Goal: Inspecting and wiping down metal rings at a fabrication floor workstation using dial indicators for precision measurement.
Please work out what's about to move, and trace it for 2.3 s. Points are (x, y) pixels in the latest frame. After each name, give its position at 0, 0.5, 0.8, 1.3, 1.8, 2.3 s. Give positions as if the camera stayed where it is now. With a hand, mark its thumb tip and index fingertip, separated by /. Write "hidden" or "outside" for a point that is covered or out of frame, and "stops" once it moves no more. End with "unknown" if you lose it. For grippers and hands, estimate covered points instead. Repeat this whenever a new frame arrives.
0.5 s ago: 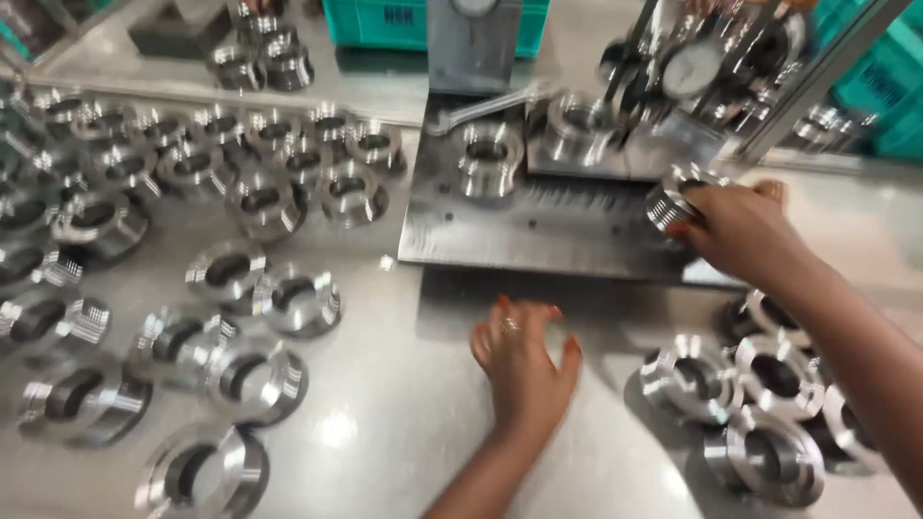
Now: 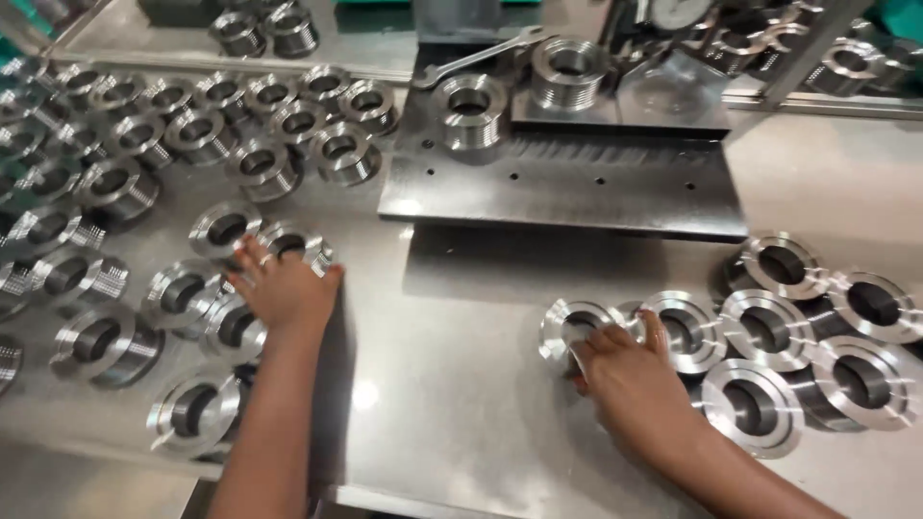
grooved steel ring: (294, 252) (443, 276) (579, 274) (600, 282) (633, 295) (637, 294)
left hand: (334, 267)/(287, 259) (416, 279)/(418, 274) (588, 320)/(574, 250) (605, 337)/(600, 297) (613, 371)/(618, 334) (622, 373)/(621, 335)
right hand: (574, 385)/(569, 354) (588, 325)/(602, 283) (608, 308)/(626, 248) (569, 337)/(609, 255) (649, 271)/(593, 276) (663, 280)/(601, 278)

